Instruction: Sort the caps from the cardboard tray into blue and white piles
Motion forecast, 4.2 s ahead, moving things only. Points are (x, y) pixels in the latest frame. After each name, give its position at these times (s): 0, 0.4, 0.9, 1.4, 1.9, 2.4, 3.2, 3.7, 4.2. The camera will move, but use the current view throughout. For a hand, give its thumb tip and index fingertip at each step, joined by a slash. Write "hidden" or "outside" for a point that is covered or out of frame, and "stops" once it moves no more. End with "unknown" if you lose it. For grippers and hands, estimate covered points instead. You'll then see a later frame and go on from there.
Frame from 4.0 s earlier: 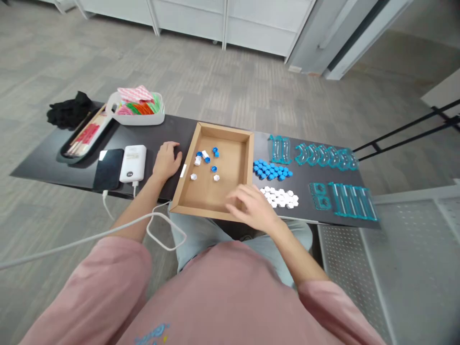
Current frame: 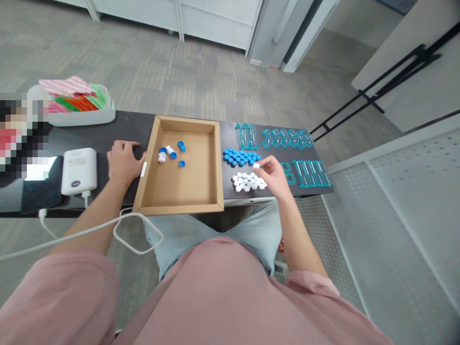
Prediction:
white cap: (257, 166) (285, 191) (271, 186) stops
blue cap: (182, 164) (182, 164) (182, 164) (182, 164) (182, 164) (182, 164) (250, 152) (261, 162) (258, 164)
left hand: (145, 153)/(137, 145) (147, 154)/(135, 146) (152, 156)/(135, 146) (153, 155)/(135, 146) (144, 153)/(135, 147) (144, 153)/(135, 146) (145, 154)/(132, 145) (143, 154)/(120, 139) (143, 149)/(121, 140)
right hand: (253, 168)/(260, 166) (283, 190)/(284, 189) (269, 190)/(274, 186) (269, 191)/(272, 185) (270, 190)/(275, 183) (213, 171)/(211, 168) (247, 155)/(247, 154) (261, 163)/(262, 163) (257, 167)/(262, 163)

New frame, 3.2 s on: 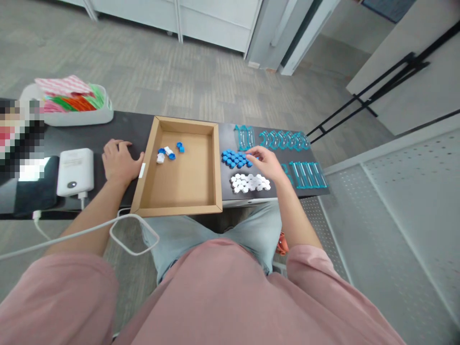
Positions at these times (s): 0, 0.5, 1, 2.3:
blue cap: (248, 154) (259, 164) (256, 165) hidden
left hand: (142, 154)/(130, 145) (141, 154)/(118, 140) (141, 150)/(119, 140) (143, 153)/(130, 143)
right hand: (245, 156)/(245, 155) (259, 164)/(260, 165) (255, 169)/(260, 165) (186, 160)/(183, 157)

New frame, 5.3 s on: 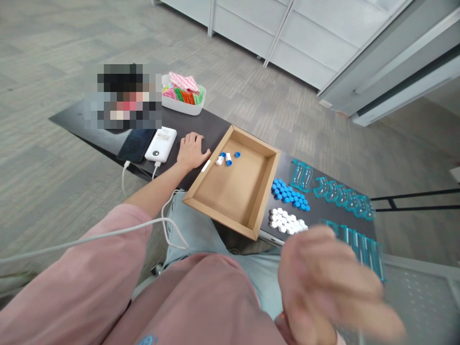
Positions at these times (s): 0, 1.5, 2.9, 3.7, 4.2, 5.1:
white cap: (220, 159) hidden (316, 242) (318, 240) (318, 240) hidden
white cap: (218, 163) (218, 163) (218, 163) (220, 163) (246, 195) (313, 229)
right hand: (278, 205)/(292, 192) (236, 172)/(231, 167) (313, 244)/(316, 245) (222, 165)/(220, 162) (244, 200)/(240, 193) (311, 228)/(314, 231)

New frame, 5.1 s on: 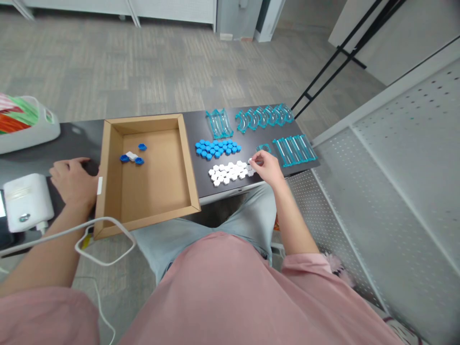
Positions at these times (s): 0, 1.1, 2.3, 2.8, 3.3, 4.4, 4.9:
blue cap: (139, 161) (139, 161) (244, 140) (240, 142) hidden hidden hidden
blue cap: (142, 147) (142, 147) (142, 147) (142, 147) (142, 147) (222, 149) (243, 144)
right hand: (249, 162)/(253, 162) (149, 171)/(152, 161) (245, 141)/(247, 140) (242, 141)/(241, 140) (200, 143)/(199, 142) (221, 150)/(223, 149) (245, 147)/(244, 141)

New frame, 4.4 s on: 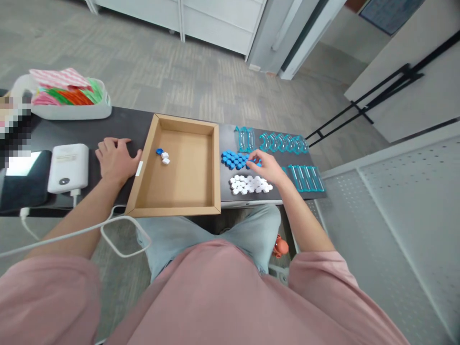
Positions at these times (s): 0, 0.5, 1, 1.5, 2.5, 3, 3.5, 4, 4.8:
blue cap: (249, 162) (263, 162) stops
white cap: (166, 161) (166, 161) (166, 161) (206, 172) (270, 189) stops
white cap: (165, 155) (165, 155) (165, 155) (165, 155) (165, 155) (165, 155) (165, 155) (165, 155) (209, 162)
left hand: (139, 151)/(127, 142) (141, 153)/(125, 144) (139, 149)/(127, 144) (139, 151)/(128, 142) (139, 152)/(125, 142) (147, 146)/(124, 143) (140, 150)/(126, 143) stops
right hand: (247, 163)/(248, 162) (264, 165)/(265, 160) (244, 166)/(242, 162) (169, 163)/(162, 163) (267, 191)/(270, 187) (246, 200)/(246, 192) (248, 195)/(252, 188) (160, 163)/(159, 155) (159, 158)/(155, 156)

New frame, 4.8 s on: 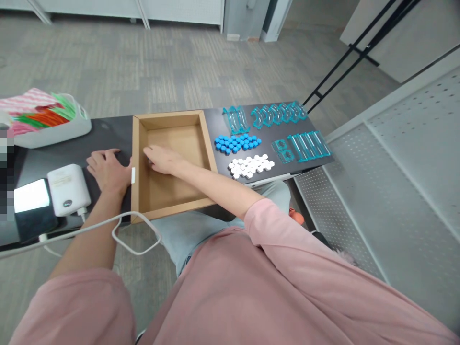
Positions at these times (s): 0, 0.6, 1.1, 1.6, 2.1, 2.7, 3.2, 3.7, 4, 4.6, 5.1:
white cap: (199, 152) (243, 149) (268, 176) (266, 173) (265, 173) (265, 172) (265, 172) (265, 172) (265, 172) hidden hidden
blue cap: (150, 154) (150, 154) (150, 154) (150, 154) (150, 154) (150, 154) (150, 154) (150, 154) (150, 155) (218, 140) (258, 136)
right hand: (152, 161)/(148, 159) (241, 155)/(242, 149) (267, 179)/(266, 175) (267, 176)/(266, 170) (265, 176)/(263, 173) (267, 176)/(265, 173) (265, 175)/(268, 172) (200, 172)/(194, 170) (154, 160)/(152, 152) (216, 145)/(217, 141) (258, 134)/(263, 132)

